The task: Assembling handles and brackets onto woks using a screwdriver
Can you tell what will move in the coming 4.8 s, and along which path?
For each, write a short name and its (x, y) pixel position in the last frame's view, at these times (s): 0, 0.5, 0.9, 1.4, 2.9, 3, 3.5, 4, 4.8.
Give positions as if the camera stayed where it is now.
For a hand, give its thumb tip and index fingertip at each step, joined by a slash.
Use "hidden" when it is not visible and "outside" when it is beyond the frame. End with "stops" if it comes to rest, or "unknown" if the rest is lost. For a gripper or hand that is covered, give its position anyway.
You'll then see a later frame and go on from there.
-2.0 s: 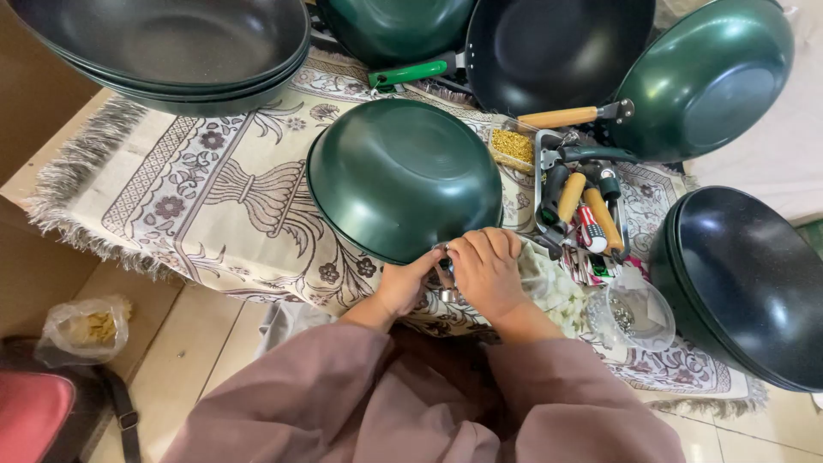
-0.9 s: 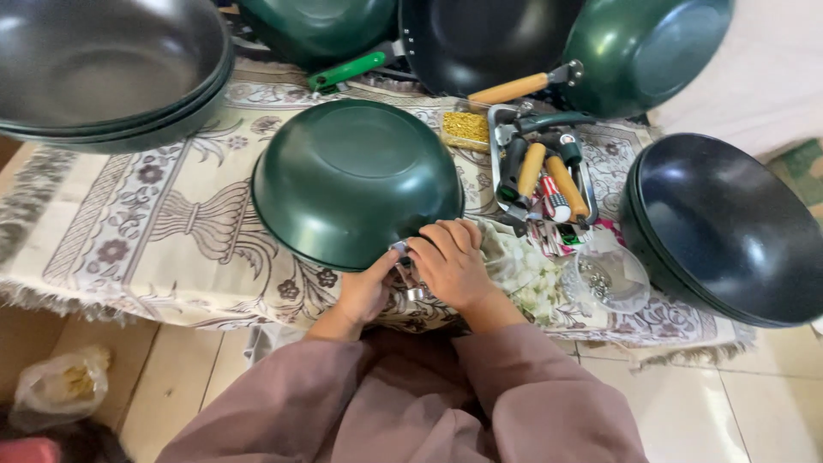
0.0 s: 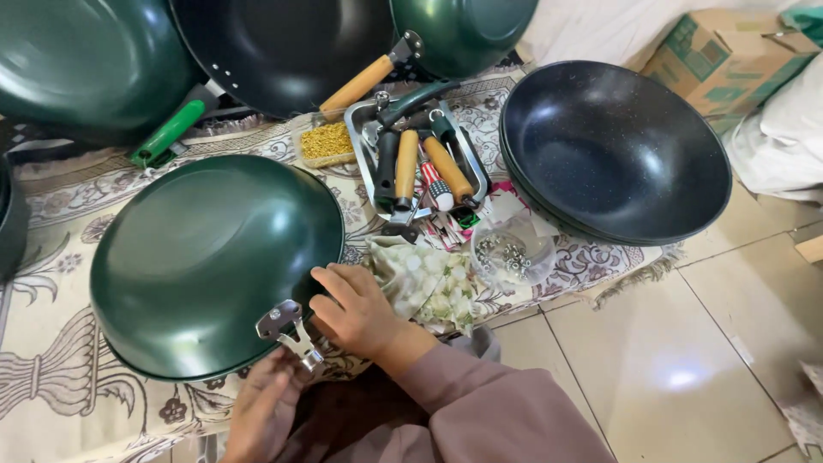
dark green wok: (216, 264) (220, 266) (219, 272) (213, 270) (161, 294) (161, 296) (156, 291) (162, 281) (166, 278)
small silver screw: hidden hidden hidden hidden (361, 327) (337, 332) hidden hidden hidden
left hand: (283, 375)/(290, 349) (276, 353)/(266, 332) (277, 363)/(273, 341) (277, 357)/(269, 330) (234, 357)/(233, 347) (235, 356)/(228, 348) (237, 360)/(226, 341) (244, 346)/(232, 338) (245, 346)/(238, 342)
right hand: (316, 305)/(321, 302) (319, 311)/(322, 306) (362, 326)/(374, 314) (498, 263)/(474, 258) (360, 328)/(360, 320) (336, 332)/(340, 325) (278, 301)/(270, 302) (285, 295)/(280, 300) (279, 317)/(277, 333)

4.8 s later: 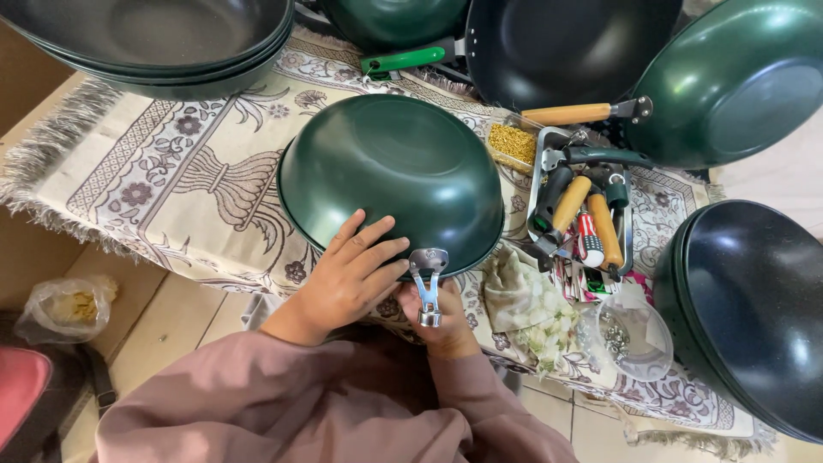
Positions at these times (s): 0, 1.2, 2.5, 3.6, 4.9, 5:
dark green wok: (391, 183) (385, 208) (401, 175) (397, 177) stops
silver metal handle bracket: (428, 277) (414, 309) (441, 268) (443, 275) (439, 270) (438, 269)
left hand: (408, 273)/(406, 267) (395, 307)/(396, 311) (412, 257)/(410, 239) (424, 260)/(424, 253) (432, 262)/(430, 257) (431, 263)/(429, 259)
right hand: (417, 263)/(410, 275) (423, 294)/(408, 303) (610, 328)/(611, 319) (625, 336)/(621, 338) (432, 269)/(433, 268) (429, 271)/(431, 270)

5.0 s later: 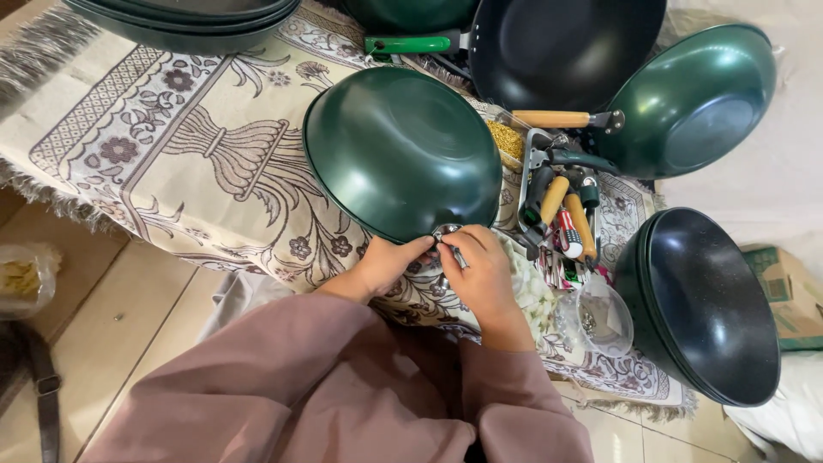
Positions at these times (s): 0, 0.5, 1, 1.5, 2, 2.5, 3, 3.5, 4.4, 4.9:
right hand: (443, 241)/(446, 240) (441, 240)/(444, 234) (443, 238)/(445, 238) (442, 242)/(442, 238) (440, 241)/(441, 238) (439, 239)/(445, 238) (436, 238)/(444, 237) (439, 239)/(446, 240) (442, 252)/(444, 243) (438, 258)/(445, 245)

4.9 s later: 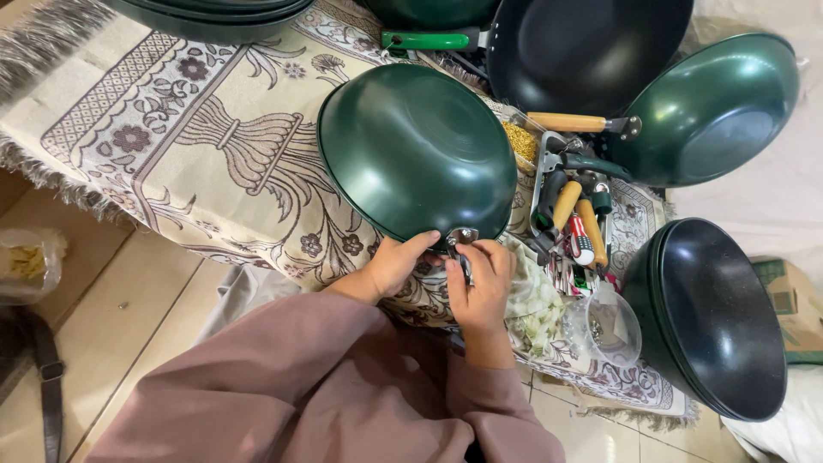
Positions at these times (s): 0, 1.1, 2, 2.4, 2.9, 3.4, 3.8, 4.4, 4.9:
silver metal handle bracket: (463, 247) (462, 248) (462, 248) (462, 247) (462, 244) (463, 243) (462, 233) (462, 230) (457, 245)
left hand: (435, 240)/(435, 231) (434, 239)/(434, 227) (436, 237)/(435, 226) (436, 241)/(434, 228) (435, 237)/(429, 219) (435, 238)/(430, 222) (437, 238)/(434, 225) (437, 229)/(430, 212) (433, 233)/(432, 218)
right hand: (451, 260)/(459, 247) (449, 268)/(458, 245) (447, 270)/(458, 242) (449, 266)/(460, 242) (453, 243)/(457, 241) (454, 240)/(459, 243) (457, 239)/(456, 241) (455, 240)/(456, 238) (515, 260)/(521, 248)

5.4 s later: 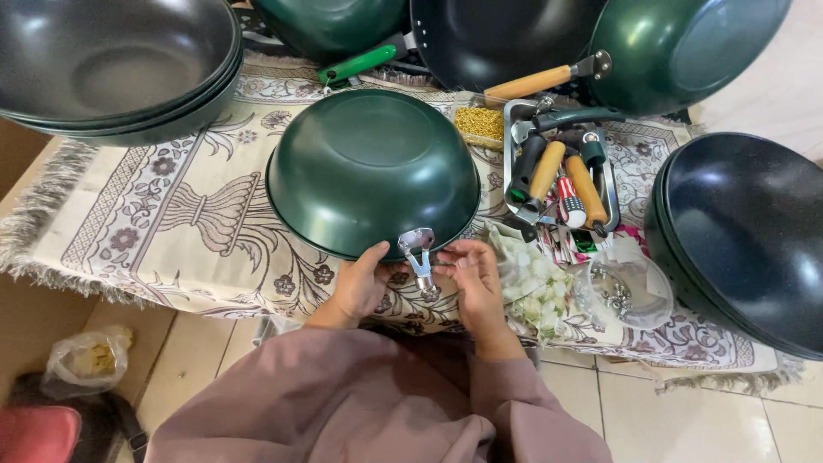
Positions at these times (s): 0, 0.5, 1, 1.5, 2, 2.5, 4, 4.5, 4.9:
dark green wok: (373, 174) (366, 176) (359, 174) (359, 177) (355, 176) (352, 175) (347, 174) stops
silver metal handle bracket: (419, 255) (382, 255) (379, 249) (384, 258) stops
left hand: (387, 244)/(388, 232) (401, 258)/(399, 246) (389, 258)/(385, 248) (399, 256)/(393, 244) (408, 257)/(402, 243) stops
right hand: (464, 258)/(462, 245) (454, 295)/(437, 249) (443, 285)/(434, 245) (527, 307)/(527, 287) (616, 276)/(605, 267) (612, 276)/(592, 266) (586, 295)/(585, 289) (583, 295)/(587, 291) (610, 277)/(615, 269)

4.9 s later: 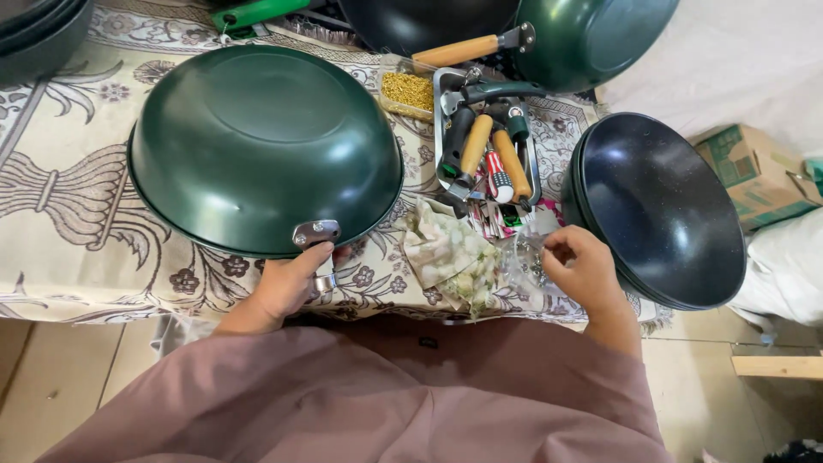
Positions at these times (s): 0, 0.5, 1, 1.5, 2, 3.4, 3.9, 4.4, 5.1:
dark green wok: (265, 149) (270, 154) (274, 152) (266, 150) (276, 158) (265, 189) (270, 193) (276, 197) (282, 192)
silver metal handle bracket: (318, 243) (320, 248) (327, 250) (324, 247) (340, 248) (308, 279) (309, 287) (307, 294) (314, 287)
left hand: (345, 246)/(337, 229) (348, 247)/(343, 235) (353, 247)/(346, 234) (352, 248)/(344, 231) (345, 243)/(342, 229) (319, 278)/(307, 255) (318, 279)/(306, 263) (326, 282)/(315, 267) (329, 280)/(315, 260)
right hand: (542, 252)/(546, 245) (400, 285)/(406, 280) (519, 261)/(516, 251) (531, 255)/(529, 249) (541, 256)/(541, 252) (340, 257)/(335, 250) (332, 266)/(326, 258) (330, 262)/(323, 252) (337, 305)/(338, 287)

